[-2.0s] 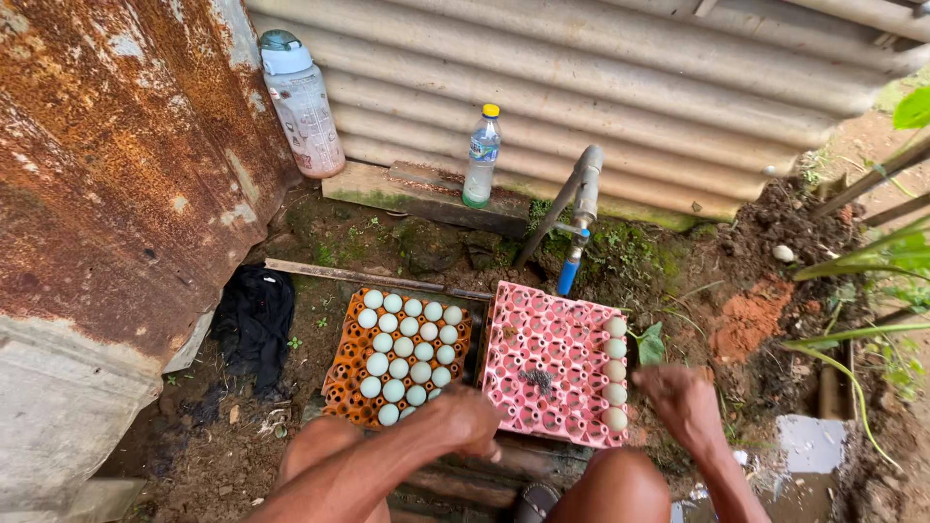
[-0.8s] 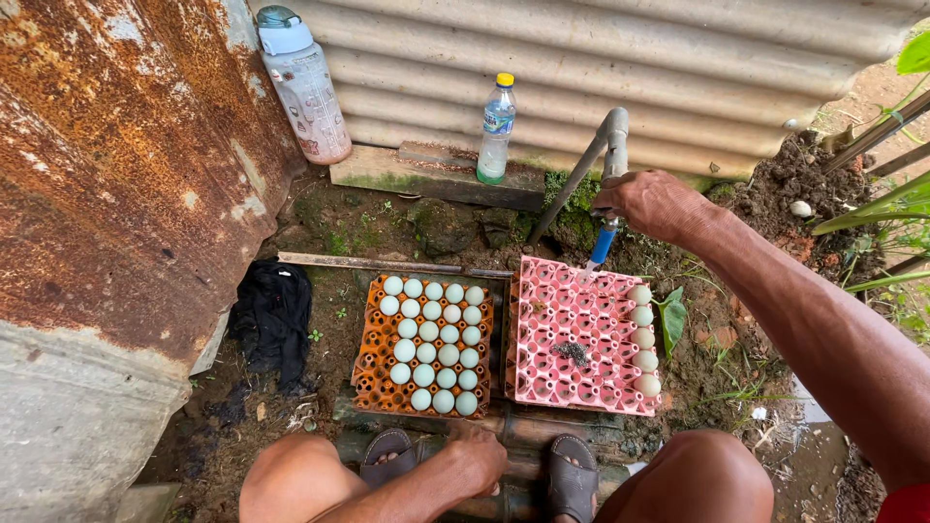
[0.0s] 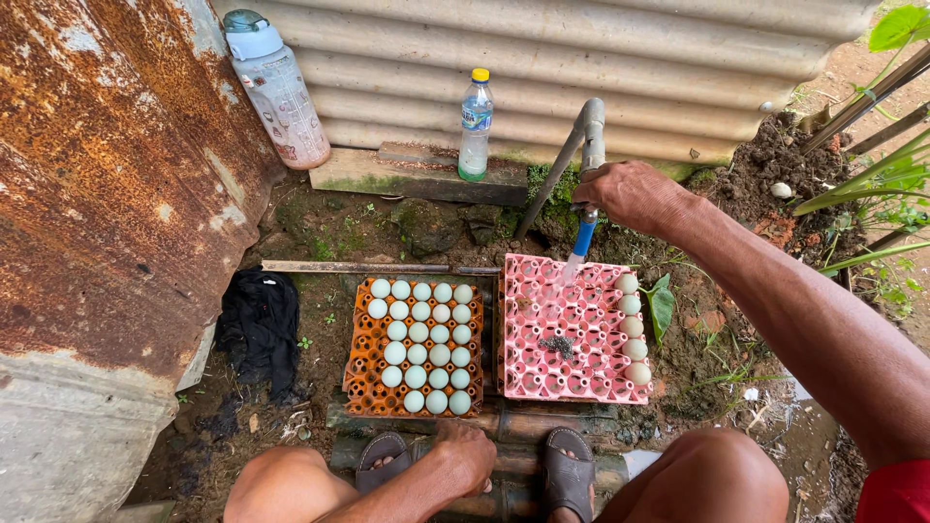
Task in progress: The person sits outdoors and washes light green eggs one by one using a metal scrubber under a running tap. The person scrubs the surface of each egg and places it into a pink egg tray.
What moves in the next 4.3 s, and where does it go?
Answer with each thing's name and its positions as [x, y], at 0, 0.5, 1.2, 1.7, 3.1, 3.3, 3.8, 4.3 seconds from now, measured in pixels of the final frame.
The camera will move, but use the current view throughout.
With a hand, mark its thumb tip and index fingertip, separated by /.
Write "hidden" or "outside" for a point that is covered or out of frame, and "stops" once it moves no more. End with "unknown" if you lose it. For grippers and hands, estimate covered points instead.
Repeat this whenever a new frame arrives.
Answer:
pale green egg: [638, 373] [638, 373] [636, 370] [639, 351] [597, 304] stops
left hand: [488, 488]/[474, 469] [486, 484]/[470, 467] [484, 473]/[477, 456] [511, 454]/[482, 447] [589, 196]/[592, 200] stops
right hand: [591, 202]/[584, 205] [665, 332]/[663, 306] [632, 383]/[632, 355] [632, 364]/[650, 345] [584, 314]/[593, 292] stops

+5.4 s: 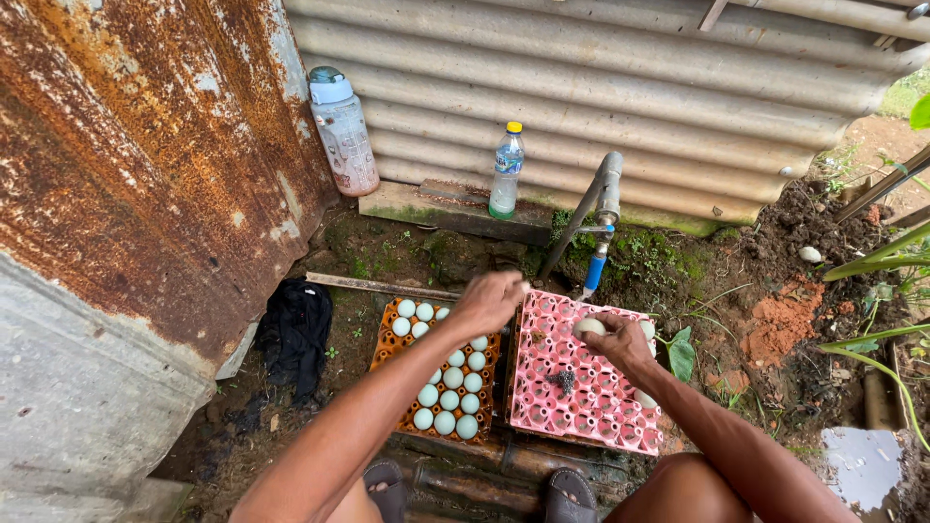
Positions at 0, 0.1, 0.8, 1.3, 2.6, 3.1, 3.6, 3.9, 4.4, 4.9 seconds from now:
pale green egg: [589, 330] [572, 331] [577, 296] [564, 310] [511, 316] [509, 325] [510, 325] [517, 320] [519, 318] [512, 313]
steel wool scrubber: [562, 379] [562, 379] [562, 379] [562, 379] [585, 282] [507, 308] [509, 308] [517, 295] [520, 303] [519, 308]
left hand: [523, 292]/[521, 285] [517, 321]/[518, 323] [540, 313]/[546, 314] [562, 296]/[573, 301] [506, 294]/[522, 301] [507, 302]/[525, 307] [510, 297]/[531, 301] [513, 289]/[526, 297] [505, 289]/[531, 303] [504, 290]/[512, 298]
right hand: [581, 340]/[589, 322] [560, 333]/[567, 318] [576, 305]/[583, 294] [571, 322]/[581, 298] [584, 289]/[589, 297] [517, 336]/[507, 319] [521, 339]/[511, 322] [527, 311]/[518, 295] [519, 335]/[520, 311] [514, 332]/[516, 314]

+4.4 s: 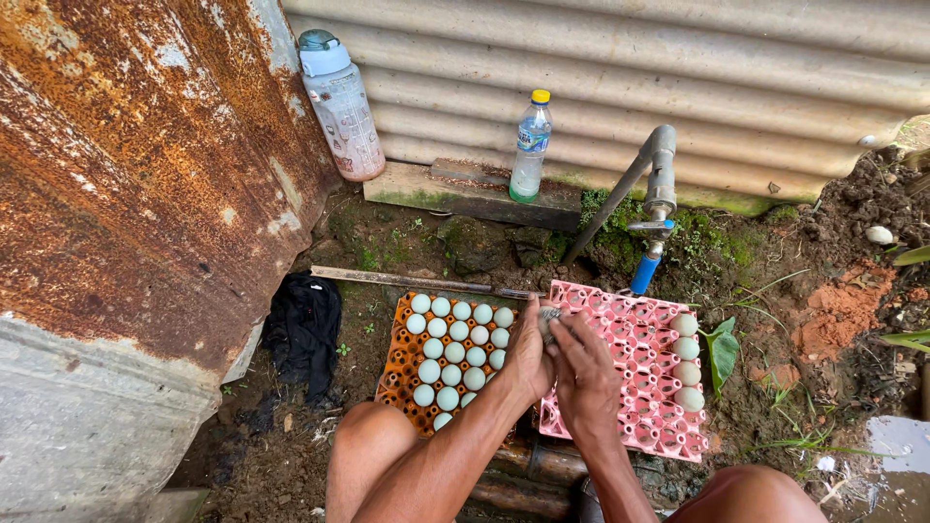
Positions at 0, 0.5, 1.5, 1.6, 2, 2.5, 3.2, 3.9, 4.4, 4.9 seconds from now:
pale green egg: [549, 325] [540, 318] [539, 320] [543, 319] [537, 329] [542, 329] [541, 324] [531, 323] [534, 325] [515, 323]
steel wool scrubber: [554, 315] [554, 323] [538, 327] [545, 319] [547, 307] [549, 313] [553, 302] [548, 319] [550, 313] [528, 305]
left hand: [532, 292]/[562, 308] [530, 293]/[540, 301] [526, 293]/[558, 309] [526, 297]/[556, 306] [528, 286]/[540, 314] [528, 289]/[539, 328] [523, 283]/[548, 300] [536, 292]/[552, 290] [535, 295]/[555, 290] [511, 290]/[529, 286]
right hand: [551, 350]/[553, 323] [546, 347]/[549, 329] [543, 355]/[544, 334] [544, 354]/[547, 331] [554, 339]/[547, 320] [557, 324]/[544, 308] [562, 324]/[555, 303] [547, 347]/[543, 326] [551, 338]/[547, 315] [532, 332]/[528, 304]

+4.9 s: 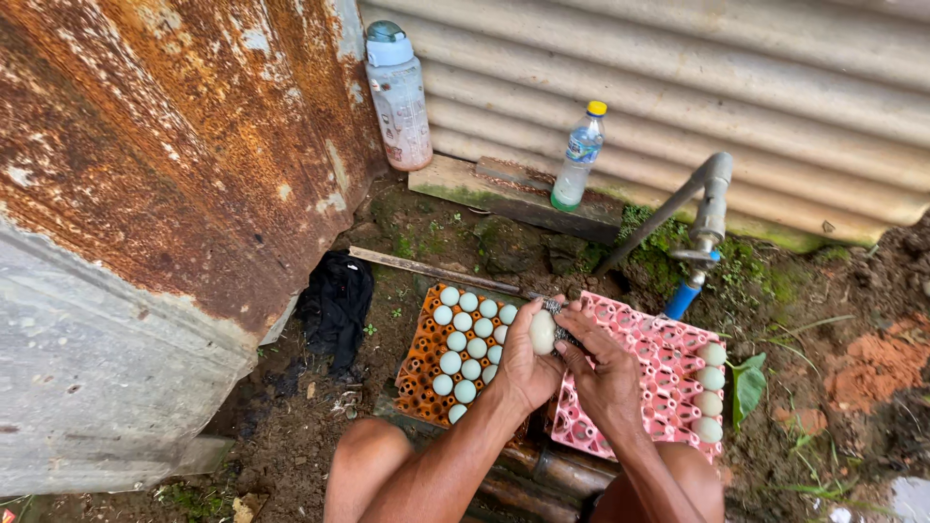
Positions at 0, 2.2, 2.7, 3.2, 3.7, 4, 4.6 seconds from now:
pale green egg: [542, 331] [498, 287] [497, 292] [512, 316] [512, 328] stops
steel wool scrubber: [558, 317] [519, 299] [517, 304] [532, 315] [531, 325] stops
left hand: [542, 299]/[561, 297] [522, 274]/[519, 271] [520, 275]/[516, 273] [535, 283]/[535, 287] [533, 295]/[525, 303] stops

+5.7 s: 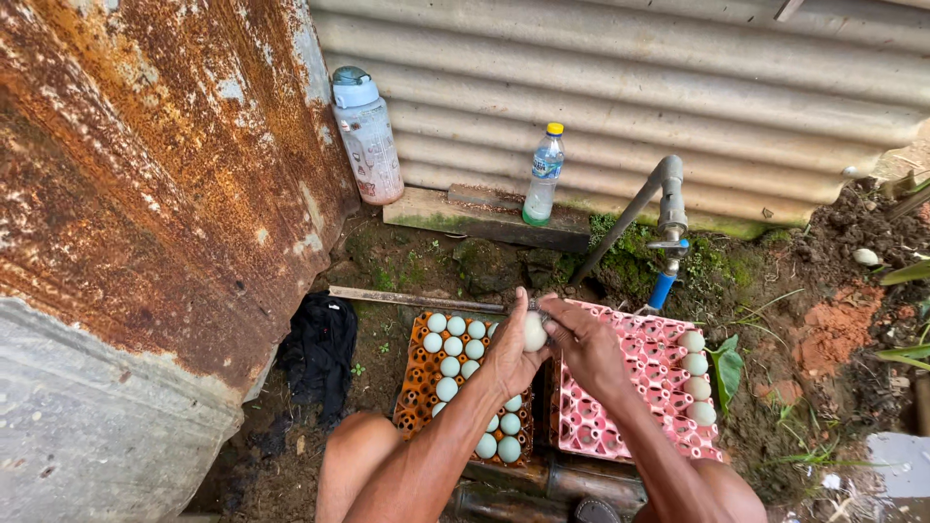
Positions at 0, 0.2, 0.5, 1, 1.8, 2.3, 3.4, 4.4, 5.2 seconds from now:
pale green egg: [532, 331] [526, 334] [523, 336] [530, 343] [592, 378] [591, 377] [575, 357] stops
steel wool scrubber: [539, 309] [532, 312] [532, 317] [541, 326] [618, 366] [615, 368] [587, 341] [579, 337] [577, 337]
left hand: [523, 288]/[555, 296] [516, 291]/[547, 297] [514, 293]/[542, 302] [528, 304]/[544, 318] [599, 333]/[606, 357] [598, 331]/[601, 358] [579, 315]/[595, 319] [567, 312]/[582, 320] [559, 315]/[580, 344]
right hand: [545, 327]/[537, 311] [541, 326]/[531, 308] [536, 329]/[526, 312] [544, 339]/[536, 321] [612, 373]/[606, 350] [604, 380]/[608, 345] [587, 345]/[575, 331] [581, 347]/[578, 326] [592, 353]/[578, 331]

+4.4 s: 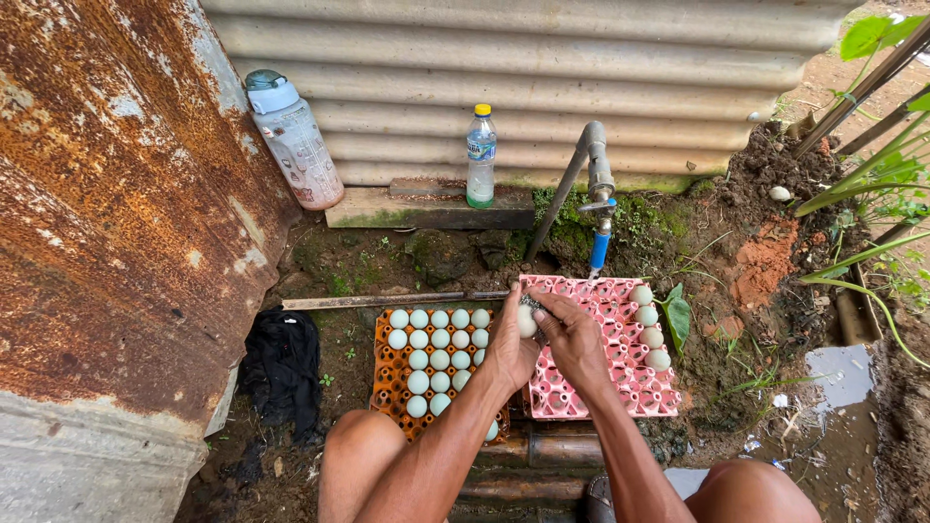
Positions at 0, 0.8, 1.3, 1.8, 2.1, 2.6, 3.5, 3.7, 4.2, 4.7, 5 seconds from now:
left hand: [517, 282]/[533, 288] [510, 287]/[535, 311] [510, 282]/[531, 311] [497, 285]/[527, 299] [504, 288]/[530, 302] [515, 295]/[529, 305] [533, 282]/[548, 279] [531, 282]/[544, 280] [529, 282]/[543, 281] [521, 278]/[547, 285] [513, 274]/[541, 277]
right hand: [534, 314]/[528, 293] [545, 318]/[530, 299] [543, 311]/[527, 298] [534, 326]/[526, 306] [535, 339]/[525, 313] [536, 333]/[533, 310] [547, 310]/[532, 301] [544, 309]/[531, 299] [547, 310]/[533, 305] [546, 311]/[531, 297] [542, 316]/[529, 302]

